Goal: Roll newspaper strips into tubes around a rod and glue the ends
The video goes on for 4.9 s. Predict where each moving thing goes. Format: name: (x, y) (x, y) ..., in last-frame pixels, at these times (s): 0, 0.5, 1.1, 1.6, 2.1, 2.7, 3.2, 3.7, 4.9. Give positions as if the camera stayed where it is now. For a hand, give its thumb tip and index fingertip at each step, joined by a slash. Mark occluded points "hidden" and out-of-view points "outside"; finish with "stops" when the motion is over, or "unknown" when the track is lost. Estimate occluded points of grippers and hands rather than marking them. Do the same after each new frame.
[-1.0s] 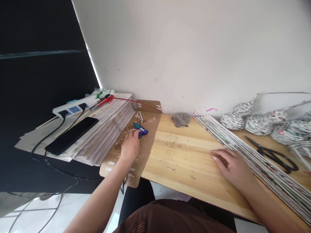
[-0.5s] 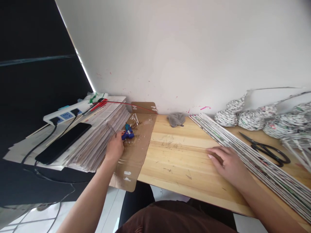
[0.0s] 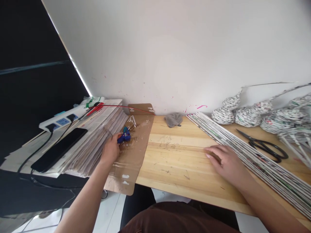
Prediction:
gray cloth: (173, 119) (173, 119) (184, 133) (191, 164) (195, 168) (195, 170) (195, 170) (197, 162) (202, 165)
left hand: (117, 144)/(120, 134) (147, 131)/(148, 126) (182, 137)/(181, 135) (192, 164)/(187, 163) (187, 162)/(189, 160) (191, 165)/(185, 164) (190, 164)/(190, 163) (198, 167)/(189, 159) (195, 159)/(196, 157)
right hand: (208, 154)/(205, 150) (210, 153)/(206, 151) (205, 153)/(204, 145) (195, 163)/(198, 162) (202, 162)/(204, 163) (201, 166)/(203, 163) (202, 163)/(203, 161) (204, 157)/(206, 158) (213, 159)/(210, 157)

